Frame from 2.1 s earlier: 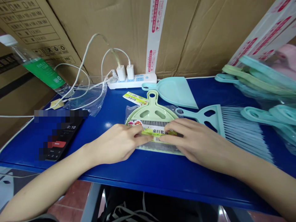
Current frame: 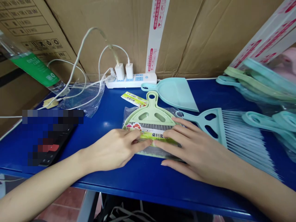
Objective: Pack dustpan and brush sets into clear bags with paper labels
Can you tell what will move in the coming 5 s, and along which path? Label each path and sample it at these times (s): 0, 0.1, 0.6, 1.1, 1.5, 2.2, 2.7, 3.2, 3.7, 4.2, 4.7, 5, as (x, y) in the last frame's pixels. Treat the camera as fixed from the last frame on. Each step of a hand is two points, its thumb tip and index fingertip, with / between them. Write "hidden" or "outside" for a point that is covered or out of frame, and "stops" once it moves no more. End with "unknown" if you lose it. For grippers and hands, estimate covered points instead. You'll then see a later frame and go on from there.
left hand: (136, 144)/(150, 141) (136, 144)/(149, 141) (134, 145)/(147, 141) (135, 144)/(148, 141) (134, 142)/(143, 140) (114, 133)/(130, 139) (110, 131)/(126, 140) (109, 131)/(123, 141) (124, 131)/(124, 138) (140, 148)/(136, 150) (140, 147)/(148, 142) (138, 146)/(148, 141)
right hand: (159, 158)/(155, 145) (159, 156)/(156, 146) (162, 162)/(158, 146) (158, 153)/(156, 146) (163, 148)/(159, 147) (175, 151)/(167, 149) (182, 150)/(180, 154) (180, 147)/(186, 154) (181, 144)/(180, 151) (165, 155)/(159, 145) (160, 156)/(154, 146) (161, 155)/(155, 145)

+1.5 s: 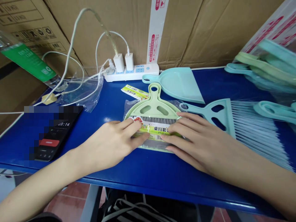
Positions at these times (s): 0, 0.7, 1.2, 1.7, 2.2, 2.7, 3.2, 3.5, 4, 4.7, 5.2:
left hand: (135, 136)/(144, 135) (114, 127)/(131, 134) (110, 125)/(127, 135) (109, 125)/(124, 136) (125, 125)/(124, 132) (142, 142)/(137, 145) (142, 142)/(151, 136) (139, 140)/(150, 135) (137, 139)/(150, 135) (119, 131)/(141, 134) (112, 126)/(131, 135)
right hand: (166, 142)/(162, 141) (179, 144)/(171, 143) (188, 144)/(184, 148) (186, 140)/(191, 148) (187, 137)/(185, 144) (169, 149)/(162, 139) (164, 151)/(157, 140) (165, 150)/(158, 139) (162, 150)/(157, 139) (172, 142)/(163, 142) (180, 140)/(175, 147)

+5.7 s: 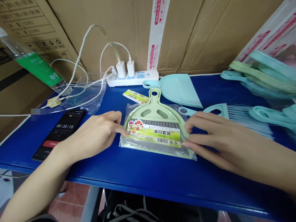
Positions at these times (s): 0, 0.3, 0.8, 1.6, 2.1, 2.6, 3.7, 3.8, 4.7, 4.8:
left hand: (113, 127)/(128, 138) (113, 126)/(126, 137) (130, 134)/(128, 141) (135, 138)/(149, 137) (133, 137)/(144, 138) (116, 131)/(135, 139) (109, 129)/(124, 138) (113, 129)/(122, 139) (135, 138)/(149, 136) (136, 137)/(148, 136)
right hand: (186, 140)/(189, 148) (186, 138)/(193, 148) (182, 141)/(181, 142) (166, 155)/(158, 142) (166, 148)/(160, 143) (176, 143)/(172, 148) (185, 135)/(192, 150) (185, 136)/(190, 149) (163, 149)/(156, 139) (163, 149)/(156, 140)

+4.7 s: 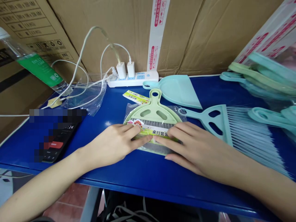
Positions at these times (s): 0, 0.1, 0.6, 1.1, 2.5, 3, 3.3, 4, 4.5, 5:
left hand: (135, 138)/(148, 136) (135, 138)/(148, 136) (129, 135)/(142, 137) (116, 128)/(134, 138) (113, 128)/(122, 140) (127, 130)/(126, 136) (133, 137)/(144, 136) (132, 139)/(144, 138) (120, 133)/(139, 137) (113, 130)/(133, 138)
right hand: (163, 149)/(155, 140) (163, 149)/(156, 140) (169, 148)/(164, 144) (178, 144)/(176, 149) (180, 144)/(185, 154) (180, 144)/(181, 146) (170, 152)/(158, 141) (164, 149)/(160, 144) (176, 142)/(180, 149) (176, 140)/(185, 150)

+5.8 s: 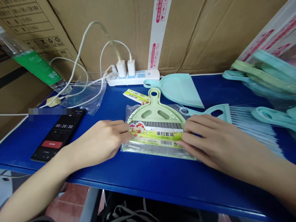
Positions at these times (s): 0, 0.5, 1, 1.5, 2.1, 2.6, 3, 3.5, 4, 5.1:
left hand: (123, 134)/(125, 146) (141, 147)/(136, 152) (143, 151)/(142, 148) (145, 155)/(150, 140) (144, 154)/(152, 140) (144, 152)/(150, 140) (143, 147)/(145, 139) (138, 144)/(137, 139) (135, 140)/(124, 142) (137, 139)/(128, 140)
right hand: (181, 138)/(187, 147) (193, 145)/(180, 157) (173, 152)/(163, 144) (167, 153)/(160, 142) (166, 152)/(161, 143) (171, 151)/(162, 143) (174, 149)/(165, 145) (184, 146)/(182, 149) (187, 145)/(189, 149) (175, 151)/(169, 147)

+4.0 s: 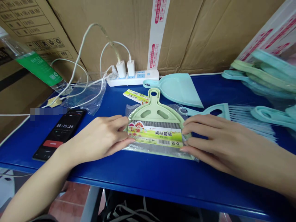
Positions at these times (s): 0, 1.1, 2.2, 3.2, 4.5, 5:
left hand: (134, 139)/(124, 141) (137, 139)/(127, 139) (145, 153)/(150, 138) (147, 151)/(148, 140) (133, 135)/(122, 142) (129, 130)/(123, 133)
right hand: (185, 143)/(187, 148) (173, 149)/(168, 146) (164, 153)/(157, 141) (161, 154)/(158, 142) (182, 146)/(180, 150) (185, 139)/(188, 145)

